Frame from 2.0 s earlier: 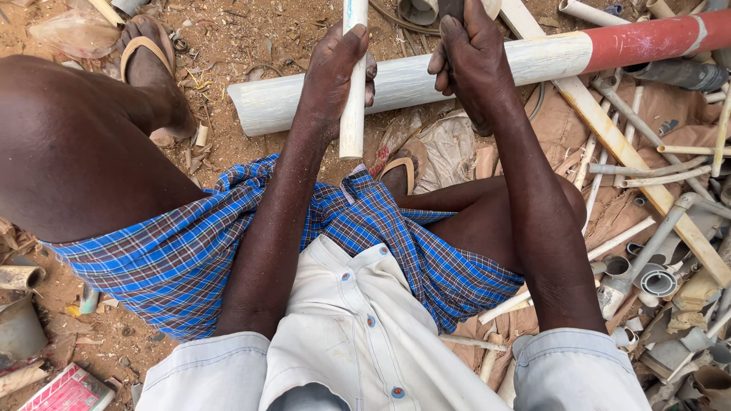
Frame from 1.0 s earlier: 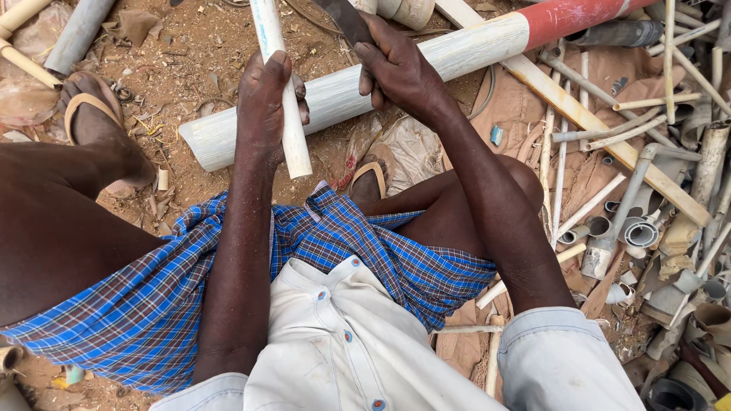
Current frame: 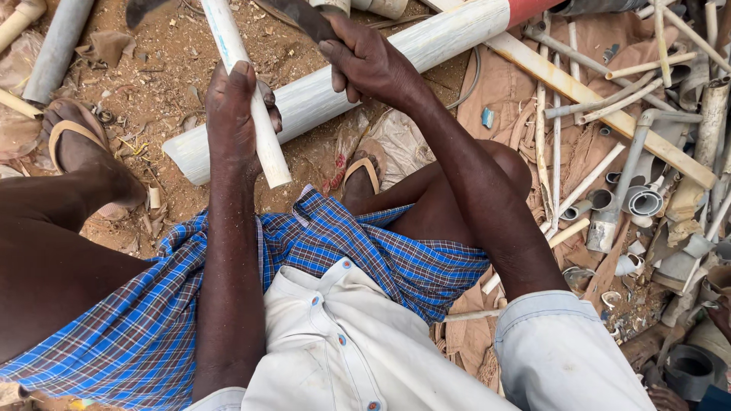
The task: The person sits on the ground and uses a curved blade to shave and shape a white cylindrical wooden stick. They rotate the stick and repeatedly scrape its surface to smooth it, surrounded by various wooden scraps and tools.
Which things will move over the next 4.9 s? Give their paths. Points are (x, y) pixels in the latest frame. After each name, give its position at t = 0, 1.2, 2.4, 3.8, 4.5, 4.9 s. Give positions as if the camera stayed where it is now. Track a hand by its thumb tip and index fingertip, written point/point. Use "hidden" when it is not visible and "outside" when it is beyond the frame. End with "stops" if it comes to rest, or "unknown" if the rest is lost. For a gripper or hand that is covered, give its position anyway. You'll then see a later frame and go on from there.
thin white pipe with blue print: (244, 82) (257, 97) (260, 104) (265, 114) (280, 105) (288, 103)
curved blade with dark handle: (297, 11) (319, 33) (309, 44) (275, 55) (292, 36) (309, 24)
left hand: (239, 63)/(253, 72) (243, 65)/(259, 77) (246, 69)/(263, 77) (256, 83)/(275, 78) (282, 87)/(295, 81) (290, 86)/(303, 83)
right hand: (325, 43)/(313, 21) (326, 52)/(314, 27) (321, 64)/(312, 50) (314, 66)/(301, 43) (320, 52)/(311, 34) (321, 43)/(315, 31)

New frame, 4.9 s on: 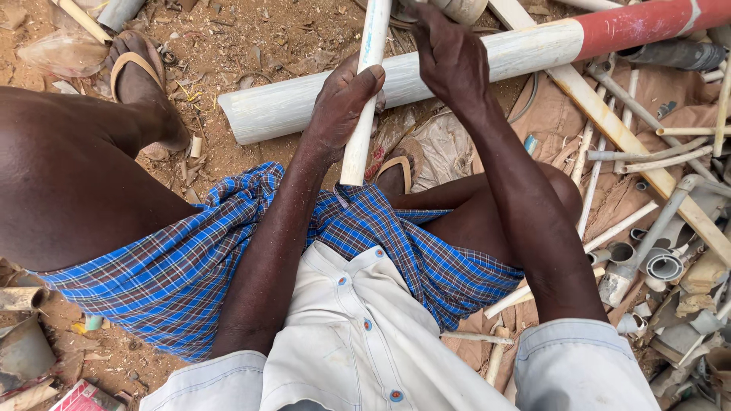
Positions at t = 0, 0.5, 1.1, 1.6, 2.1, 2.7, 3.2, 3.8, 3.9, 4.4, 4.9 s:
thin white pipe with blue print: (367, 82) (365, 86) (364, 87) (350, 94) (344, 118) (359, 123) (366, 119) (358, 120) (353, 116) stops
curved blade with dark handle: (408, 9) (397, 17) (379, 26) (404, 27) (387, 36) (435, 17) (431, 11) (392, 28) (344, 51) (329, 51) (366, 32)
left hand: (377, 65)/(385, 65) (373, 65)/(383, 70) (374, 67)/(383, 70) (372, 69)/(374, 68) (350, 117)/(356, 97) (367, 134)/(375, 122) (374, 137)/(379, 123) (371, 133)/(377, 120) (365, 127)/(369, 111) (358, 120)/(363, 110) (360, 129)/(363, 116)
right hand: (414, 30)/(412, 17) (411, 39)/(410, 19) (408, 42)/(409, 35) (421, 31)/(425, 30) (407, 46)/(401, 31) (426, 17)/(426, 16) (425, 20)/(423, 14) (406, 52)/(404, 47) (391, 69)/(390, 62) (377, 83)/(377, 70) (384, 65)/(387, 60)

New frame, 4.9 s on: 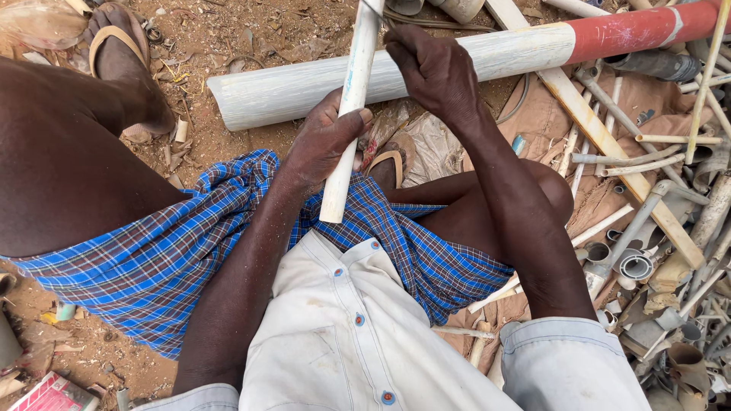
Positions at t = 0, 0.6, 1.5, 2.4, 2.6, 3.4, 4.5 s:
thin white pipe with blue print: (353, 103) (351, 102) (359, 104) (358, 107) (375, 113) (362, 106) (414, 58)
curved blade with dark handle: (376, 14) (369, 23) (415, 7) (386, 18) (446, 6) (373, 23) (507, 59)
left hand: (367, 114)/(368, 102) (367, 109)/(367, 93) (367, 115)/(370, 106) (372, 130)/(374, 118) (377, 143)/(384, 124) (377, 124)/(378, 118) (358, 138)/(355, 87)
right hand: (392, 50)/(395, 45) (390, 60)/(392, 53) (410, 20)/(413, 20) (406, 40)/(411, 40) (439, 5)/(439, 9) (404, 51)/(408, 41) outside/(507, 18)

